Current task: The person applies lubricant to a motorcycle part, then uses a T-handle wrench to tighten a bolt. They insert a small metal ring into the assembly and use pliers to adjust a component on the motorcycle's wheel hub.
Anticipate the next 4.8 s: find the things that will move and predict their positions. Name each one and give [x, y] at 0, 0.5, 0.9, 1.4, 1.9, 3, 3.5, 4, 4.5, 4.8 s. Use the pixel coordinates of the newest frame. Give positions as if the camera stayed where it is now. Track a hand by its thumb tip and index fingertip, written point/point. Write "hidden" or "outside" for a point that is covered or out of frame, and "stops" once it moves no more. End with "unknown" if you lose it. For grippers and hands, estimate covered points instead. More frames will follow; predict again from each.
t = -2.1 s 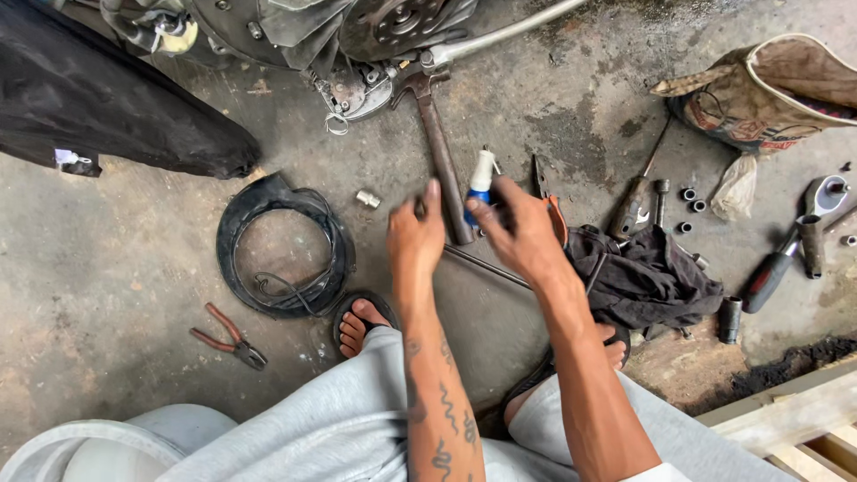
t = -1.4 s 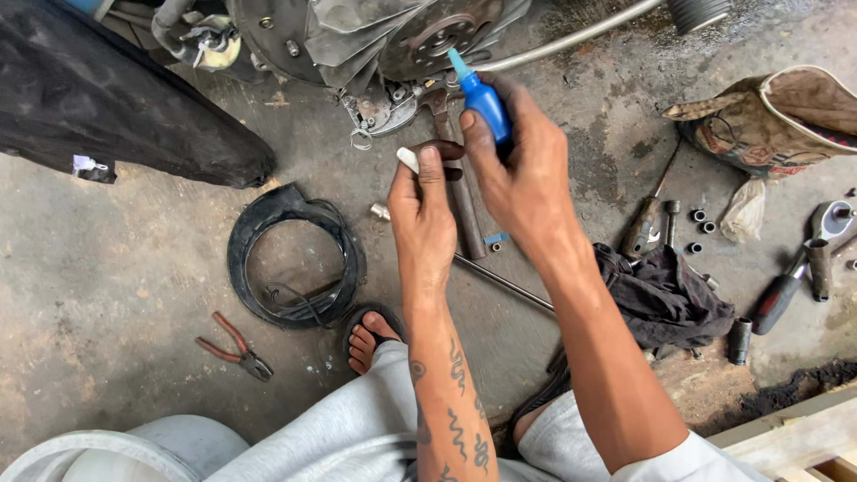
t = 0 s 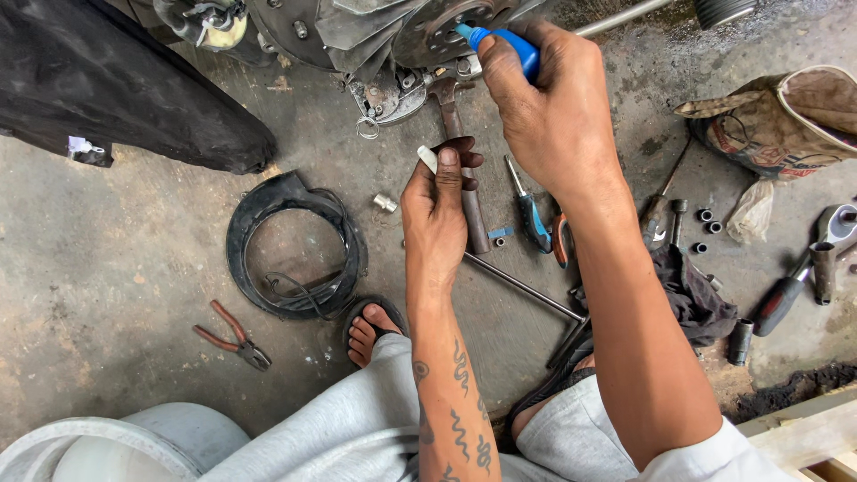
small blue bottle: [506, 51] [509, 47] [516, 59] [527, 122] [556, 207] [621, 213] [613, 216] stops
white bottle cap: [427, 158] [430, 157] [424, 156] [433, 161] [540, 156] [628, 209] stops
T-handle socket wrench: [528, 289] [528, 289] [528, 289] [528, 289] [528, 289] [528, 289] [527, 294] [558, 283] [580, 285] [569, 268]
left hand: [446, 153]/[471, 144] [449, 152]/[472, 142] [441, 152]/[468, 141] [455, 158]/[448, 129] [536, 154]/[540, 129] [478, 214]/[473, 216] [477, 254]/[485, 271] [459, 201]/[469, 221] [511, 152]/[528, 145] [507, 139]/[519, 116]
right hand: [487, 40]/[515, 88] [489, 36]/[495, 82] [500, 47]/[484, 56] [519, 136]/[511, 102] [542, 222]/[553, 173] [598, 215]/[625, 206] [571, 294]/[595, 299] [609, 309]/[589, 288] [576, 341]/[579, 301] [571, 332]/[579, 292]

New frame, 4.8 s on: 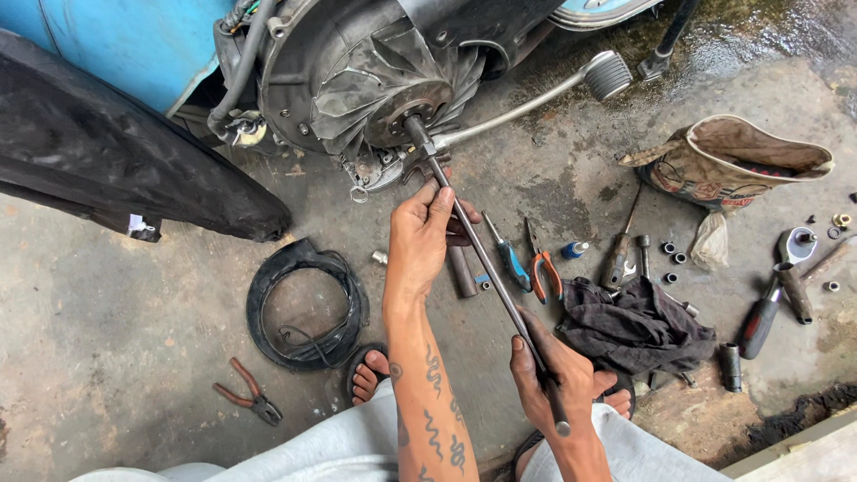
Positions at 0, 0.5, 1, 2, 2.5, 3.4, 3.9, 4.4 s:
T-handle socket wrench: [493, 278] [488, 274] [484, 272] [476, 259] [479, 266] [529, 307] [598, 313] [612, 303]
left hand: [447, 192]/[458, 176] [440, 185]/[452, 167] [427, 171]/[446, 158] [439, 181]/[449, 161] [441, 176]/[449, 175] [432, 228]/[445, 223] [452, 256]/[456, 252] [441, 230]/[457, 223]
right hand: [521, 343]/[525, 309] [517, 339]/[518, 308] [504, 329]/[505, 301] [520, 318]/[492, 305] [500, 349]/[517, 308] [592, 345]/[589, 361] [671, 319]/[658, 339] [695, 324]/[686, 330]

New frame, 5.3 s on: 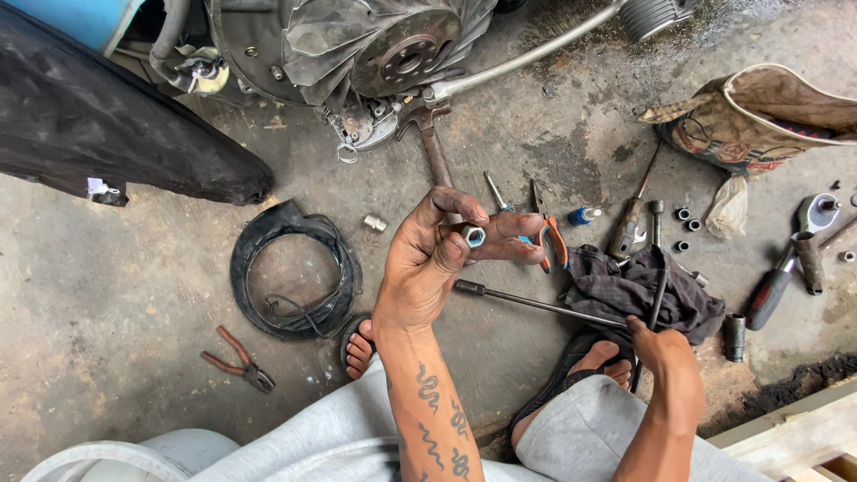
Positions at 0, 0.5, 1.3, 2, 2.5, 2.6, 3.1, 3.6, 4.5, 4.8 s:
T-handle socket wrench: [562, 311] [542, 290] stops
silver hex nut: [474, 237] [445, 180] [444, 182] [437, 183] [428, 174] [419, 160] [415, 66] hidden hidden hidden
left hand: [458, 245]/[476, 225] [439, 182]/[439, 167] [430, 183]/[437, 181] [423, 181]/[427, 184] [416, 172]/[415, 173] [405, 164]/[406, 164] [363, 174]/[376, 171] [357, 183]/[367, 178] [369, 189]/[374, 182] [376, 192]/[379, 183]
right hand: [631, 317]/[658, 349] [445, 206]/[449, 176] [454, 180]/[452, 172] [437, 189]/[445, 170] [424, 177]/[429, 162] [416, 161]/[421, 149] [411, 78]/[423, 69] [409, 74]/[413, 79] [410, 79]/[416, 75] [411, 77]/[424, 82]

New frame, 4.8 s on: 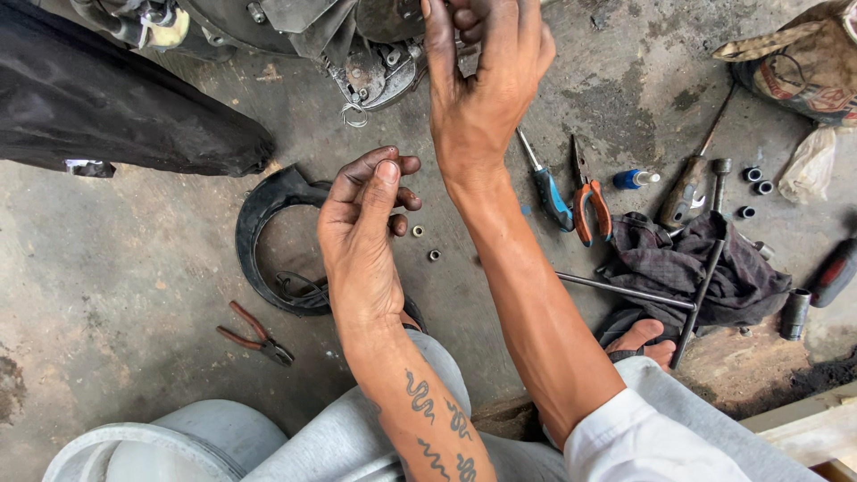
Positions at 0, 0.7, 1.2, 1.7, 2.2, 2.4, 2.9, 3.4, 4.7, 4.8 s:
T-handle socket wrench: [596, 284] [596, 284] [596, 284] [596, 284] [610, 292] [628, 300] [572, 258] [558, 238] [542, 220] [539, 217]
left hand: [389, 171]/[392, 156] [384, 166]/[388, 156] [401, 166]/[401, 152] [457, 174]/[432, 195] [488, 236]/[478, 252] [464, 201]/[465, 211] [485, 92]/[455, 30] [474, 74]/[444, 10] [461, 59]/[446, 1] [460, 62]/[446, 4]
right hand: [434, 6]/[453, 13] [442, 8]/[451, 41] outside/[454, 34] [618, 138]/[619, 140] [688, 294]/[706, 320] [702, 334]/[684, 309] [589, 340]/[595, 299] [587, 333]/[593, 293] [592, 332]/[558, 286] [590, 328]/[547, 289]

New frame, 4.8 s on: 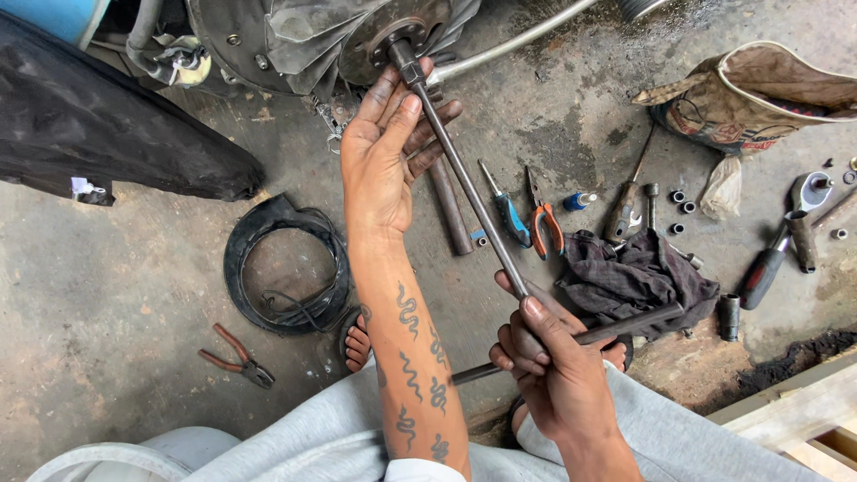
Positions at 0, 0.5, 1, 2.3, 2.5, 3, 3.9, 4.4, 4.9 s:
T-handle socket wrench: [479, 210] [487, 220] [585, 275] [589, 304] stops
silver hex nut: hidden hidden hidden [499, 198] [496, 192] [465, 194] [430, 150] [424, 142] [424, 147]
left hand: [417, 99]/[407, 60] [432, 111]/[433, 84] [456, 209]/[477, 208] [502, 207]/[499, 190] [499, 202]/[496, 178] [463, 204]/[458, 179] [414, 152]/[416, 150] [409, 143]/[411, 141] [407, 144]/[415, 151]
right hand: [528, 302]/[496, 276] [534, 316]/[525, 286] [669, 288]/[652, 331] [619, 237]/[629, 222] [512, 192]/[510, 178] [466, 199]/[471, 184] [429, 151]/[429, 138] [418, 144]/[428, 129] [416, 149]/[430, 133]

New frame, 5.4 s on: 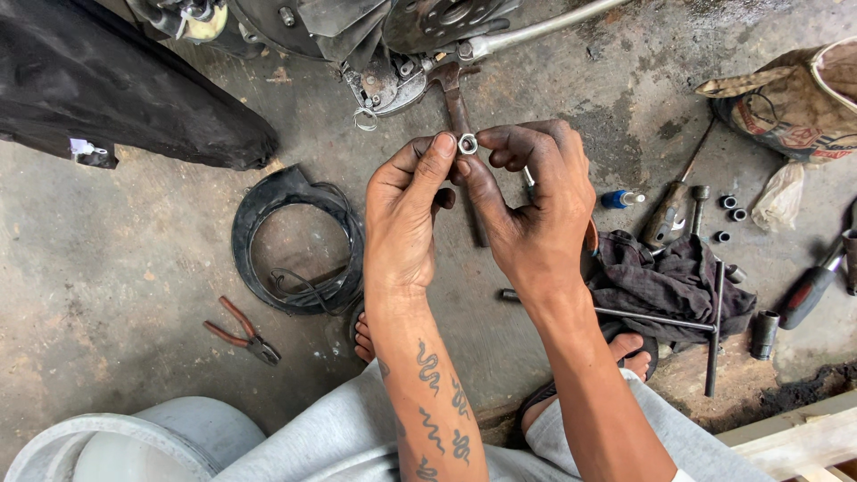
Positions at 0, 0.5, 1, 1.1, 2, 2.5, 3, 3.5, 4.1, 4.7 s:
silver hex nut: [467, 143] [455, 112] [452, 11] [452, 12] hidden hidden hidden hidden hidden [442, 8]
left hand: [447, 139]/[456, 156] [428, 123]/[436, 121] [390, 130]/[405, 123] [387, 133]/[401, 123] [393, 143]/[397, 131] [390, 140]/[400, 132] [382, 138]/[403, 132] [394, 142]/[404, 134] [381, 92]/[361, 90] [429, 16]/[267, 3]
right hand: [461, 152]/[486, 138] [454, 120]/[471, 114] [449, 26]/[461, 20] [451, 25]/[460, 23] [449, 15]/[448, 42] [447, 13]/[459, 72] [449, 18]/[448, 46] [447, 22]/[459, 40] [456, 17]/[463, 33] [457, 12]/[467, 18]

